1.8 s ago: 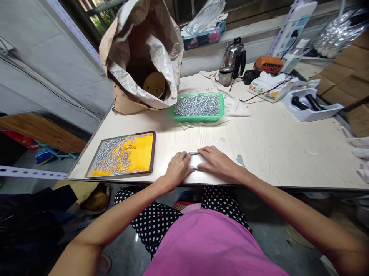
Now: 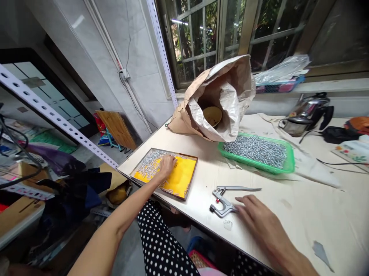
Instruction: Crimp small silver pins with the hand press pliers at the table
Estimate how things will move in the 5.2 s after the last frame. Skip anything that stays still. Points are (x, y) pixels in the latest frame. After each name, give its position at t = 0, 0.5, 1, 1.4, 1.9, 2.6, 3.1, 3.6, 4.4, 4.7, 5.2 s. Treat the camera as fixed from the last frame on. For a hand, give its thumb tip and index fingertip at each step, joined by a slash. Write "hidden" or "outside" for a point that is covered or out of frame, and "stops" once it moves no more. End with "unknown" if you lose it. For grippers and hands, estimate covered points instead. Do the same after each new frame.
silver hand press pliers: (227, 202) (229, 203) (228, 203) (229, 209) (230, 207) (231, 208) (231, 208) (231, 208) (232, 210) (231, 212) (234, 213)
small silver pin: hidden hidden (219, 202) (221, 213) (222, 212) (221, 213) (221, 215) (221, 216) (222, 220) stops
left hand: (175, 159)/(175, 161) (174, 158)/(176, 160) (222, 205)/(216, 205) (226, 213)/(220, 214) (227, 213)/(218, 214) (226, 213)/(217, 217) (226, 214)/(217, 217) (226, 216)/(218, 219) (228, 222)/(217, 224) (228, 222)/(217, 224) (223, 218)/(215, 223)
right hand: (239, 205)/(235, 200) (240, 210)/(235, 210) (242, 214)/(239, 214) (244, 217)/(240, 217) (245, 216)/(241, 217) (244, 216)/(242, 219) (245, 216)/(242, 218) (244, 216)/(242, 218) (245, 230)/(237, 191) (247, 229)/(243, 199) (249, 226)/(251, 215)

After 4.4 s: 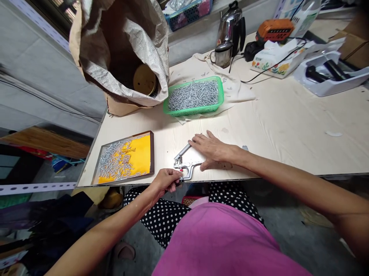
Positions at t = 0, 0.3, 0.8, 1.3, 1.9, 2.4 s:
silver hand press pliers: (189, 162) (189, 163) (190, 163) (197, 160) (202, 161) (185, 152)
left hand: (186, 173)/(179, 179) (186, 173)/(179, 179) (183, 172)/(178, 179) (196, 169)/(198, 151) (202, 165)/(197, 161) (204, 167)/(198, 152)
right hand: (201, 169)/(188, 145) (202, 168)/(195, 148) (202, 165)/(201, 157) (205, 168)/(201, 155) (205, 162)/(206, 162) (202, 159)/(195, 145)

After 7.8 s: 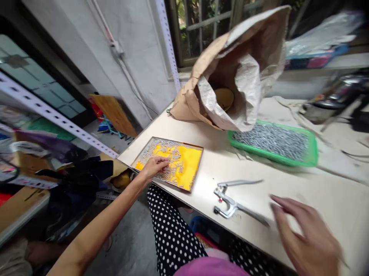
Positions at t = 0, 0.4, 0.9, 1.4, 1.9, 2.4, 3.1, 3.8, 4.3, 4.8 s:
silver hand press pliers: (230, 199) (233, 197) (237, 196) (237, 196) (239, 201) (238, 203) (248, 208) (258, 208) (257, 206) (235, 198)
small silver pin: hidden (217, 192) (221, 201) (221, 201) (220, 208) (221, 208) hidden hidden hidden hidden
left hand: (172, 163)/(169, 163) (217, 196)/(215, 194) (222, 201)/(218, 202) (222, 202)/(219, 203) (225, 212)/(219, 211) (224, 212)/(219, 213) (240, 213)/(247, 197) (251, 210)/(243, 203) (252, 223)/(253, 201) (275, 256)/(269, 223)
right hand: (268, 212)/(264, 198) (250, 210)/(246, 204) (254, 208)/(251, 211) (254, 208)/(252, 213) (250, 191)/(250, 182) (248, 215)/(243, 183) (251, 214)/(244, 187) (254, 209)/(257, 209) (257, 204)/(257, 193) (238, 185)/(234, 183)

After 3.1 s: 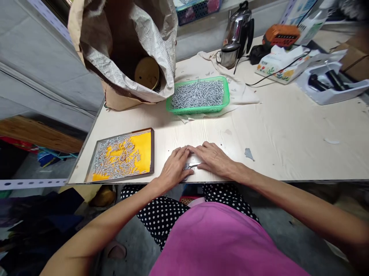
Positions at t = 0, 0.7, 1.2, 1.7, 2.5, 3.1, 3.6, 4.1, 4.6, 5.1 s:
silver hand press pliers: (190, 163) (197, 159) (193, 158) (175, 161) (182, 157) (171, 161) stops
left hand: (191, 169)/(192, 154) (198, 162)/(193, 160) (200, 171)/(197, 155) (214, 184)/(210, 164) (218, 185)/(212, 164) (131, 150)/(132, 150) (129, 149)/(128, 153) (134, 156)/(136, 158) (140, 163)/(138, 163) (138, 163)/(136, 163)
right hand: (198, 165)/(187, 148) (200, 160)/(202, 159) (199, 156)/(199, 147) (184, 149)/(182, 149) (170, 162)/(172, 166) (189, 99)/(191, 92) (184, 142)/(180, 139) (132, 155)/(133, 156) (135, 160)/(137, 161) (136, 159)/(137, 161)

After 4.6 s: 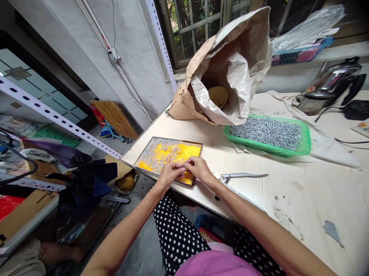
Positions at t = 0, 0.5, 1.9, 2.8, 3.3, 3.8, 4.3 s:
silver hand press pliers: (233, 185) (233, 185) (241, 186) (238, 188) (238, 192) (237, 193) (253, 194)
small silver pin: (184, 166) (183, 166) (224, 190) (224, 196) (225, 200) (223, 201) hidden
left hand: (188, 169)/(185, 168) (187, 169)/(183, 168) (228, 193)/(220, 194) (226, 197)/(223, 198) (232, 205)/(222, 203) (227, 199)/(219, 202) (256, 205)/(254, 187)
right hand: (184, 164)/(185, 167) (185, 164)/(185, 166) (260, 199)/(255, 202) (253, 169)/(251, 172) (257, 209)/(248, 175) (259, 205)/(255, 189) (258, 204)/(256, 192)

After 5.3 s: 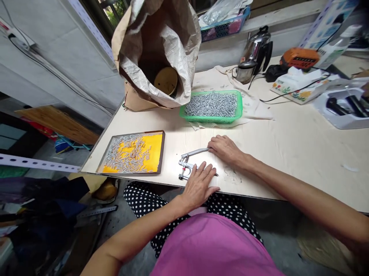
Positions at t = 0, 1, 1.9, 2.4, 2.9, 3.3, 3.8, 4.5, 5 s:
silver hand press pliers: (191, 162) (192, 167) (191, 164) (192, 164) (194, 163) (193, 165) (200, 164) (204, 155) (192, 157)
small silver pin: hidden hidden (183, 168) (183, 171) (185, 173) (185, 176) hidden hidden hidden
left hand: (219, 189)/(218, 170) (147, 153)/(149, 153) (185, 168)/(181, 172) (185, 171)/(179, 174) (191, 174)/(182, 176) (192, 175)/(181, 180) (202, 173)/(201, 160) (204, 157)/(202, 157) (216, 179)/(215, 162)
right hand: (210, 148)/(210, 148) (193, 106)/(192, 106) (201, 167)/(201, 170) (204, 166)/(203, 169) (202, 169)/(200, 152) (204, 170)/(203, 153) (206, 172)/(205, 158) (206, 156)/(208, 156) (210, 144)/(209, 143)

